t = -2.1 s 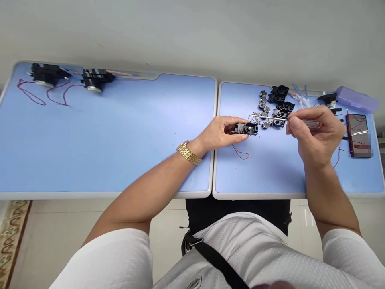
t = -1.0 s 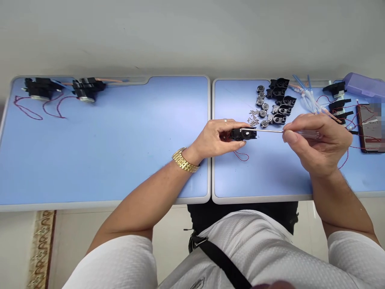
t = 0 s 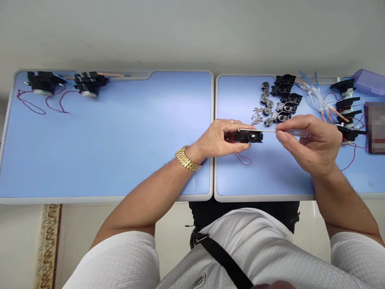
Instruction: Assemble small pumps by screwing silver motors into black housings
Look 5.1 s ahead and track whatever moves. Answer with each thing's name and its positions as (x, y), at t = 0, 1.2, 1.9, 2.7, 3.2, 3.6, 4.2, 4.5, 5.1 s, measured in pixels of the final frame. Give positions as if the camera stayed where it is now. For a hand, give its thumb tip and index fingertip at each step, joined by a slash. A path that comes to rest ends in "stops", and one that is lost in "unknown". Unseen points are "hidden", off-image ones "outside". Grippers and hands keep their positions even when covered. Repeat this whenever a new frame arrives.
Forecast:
screwdriver with clear and red handle: (276, 132) (275, 133) (276, 139) (277, 142) stops
left hand: (251, 148)/(257, 134) (250, 148)/(258, 133) (250, 150)/(257, 138) (248, 150)/(257, 140) (248, 151)/(257, 142) stops
right hand: (276, 132)/(273, 131) (276, 132)/(273, 135) (277, 142)/(273, 147) (272, 147)/(276, 145) (276, 144)/(276, 147) (277, 144)/(270, 141) (277, 142)/(273, 141) (271, 148)/(277, 144) (268, 149)/(275, 145)

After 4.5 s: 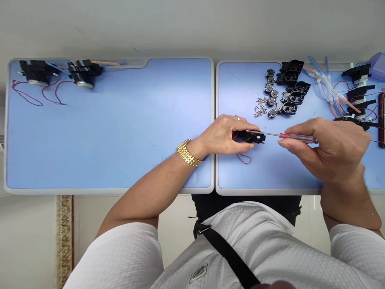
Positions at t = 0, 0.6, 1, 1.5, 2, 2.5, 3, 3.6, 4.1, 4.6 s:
right hand: (276, 141)/(282, 137) (273, 142)/(280, 137) (283, 133)/(277, 137) (280, 136)/(270, 134) (281, 139)/(277, 130) (274, 136)/(283, 138) (279, 136)/(277, 140) (282, 135)/(276, 136) (281, 140)/(277, 134) (276, 138)/(282, 135)

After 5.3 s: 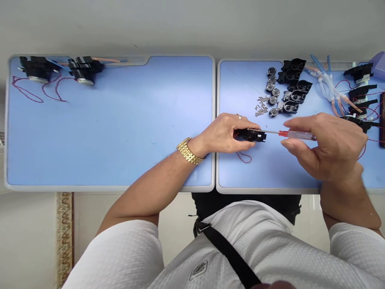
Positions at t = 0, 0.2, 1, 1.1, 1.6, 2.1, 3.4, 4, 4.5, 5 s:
screwdriver with clear and red handle: (280, 132) (280, 133) (279, 135) (279, 135) (279, 134) (279, 135) (287, 119) (291, 112) (287, 116) (288, 116)
right hand: (276, 138)/(280, 131) (279, 136)/(276, 134) (274, 144)/(282, 138) (274, 142)/(285, 140) (280, 133)/(277, 137) (285, 136)/(278, 140) (290, 120)/(281, 119) (297, 116)/(286, 116) (291, 117)/(283, 117) (293, 117)/(286, 118)

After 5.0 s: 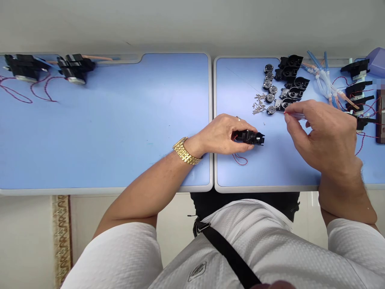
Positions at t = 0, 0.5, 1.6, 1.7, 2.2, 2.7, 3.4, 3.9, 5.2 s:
black pump housing with motor and red wire: (248, 137) (250, 133) (250, 130) stops
screwdriver with clear and red handle: (286, 113) (287, 114) (287, 120) (287, 120) (287, 121) (288, 121) (288, 121) (291, 116) hidden
left hand: (251, 146)/(257, 137) (250, 142)/(260, 132) (251, 140)/(263, 124) (251, 140)/(264, 125) (251, 140)/(265, 125) (251, 140)/(264, 125) (251, 140)/(264, 124) (252, 141)/(264, 125) (253, 139)/(259, 126)
right hand: (291, 115)/(284, 116) (291, 115)/(283, 117) (296, 118)/(285, 124) (296, 119)/(283, 125) (296, 119)/(285, 125) (294, 121)/(284, 126) (297, 120)/(286, 125) (294, 116)/(290, 112) unknown

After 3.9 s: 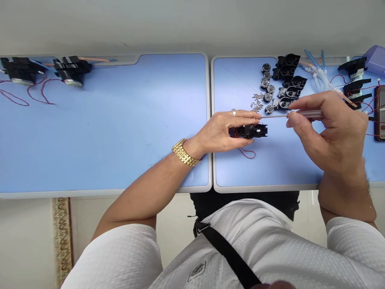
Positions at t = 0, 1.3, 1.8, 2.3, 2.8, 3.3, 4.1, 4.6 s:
screwdriver with clear and red handle: (289, 116) hidden (286, 130) (283, 131) (283, 131) (282, 131) (284, 130) (285, 130)

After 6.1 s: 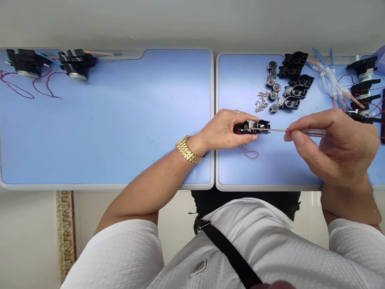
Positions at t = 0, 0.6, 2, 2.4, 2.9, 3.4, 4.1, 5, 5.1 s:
right hand: (292, 133)/(285, 133) (290, 134)/(283, 133) (291, 132)/(283, 140) (291, 133)/(284, 139) (293, 133)/(283, 141) (284, 136)/(287, 136) (289, 134)/(280, 137) (277, 142)/(285, 140) (275, 141)/(286, 138)

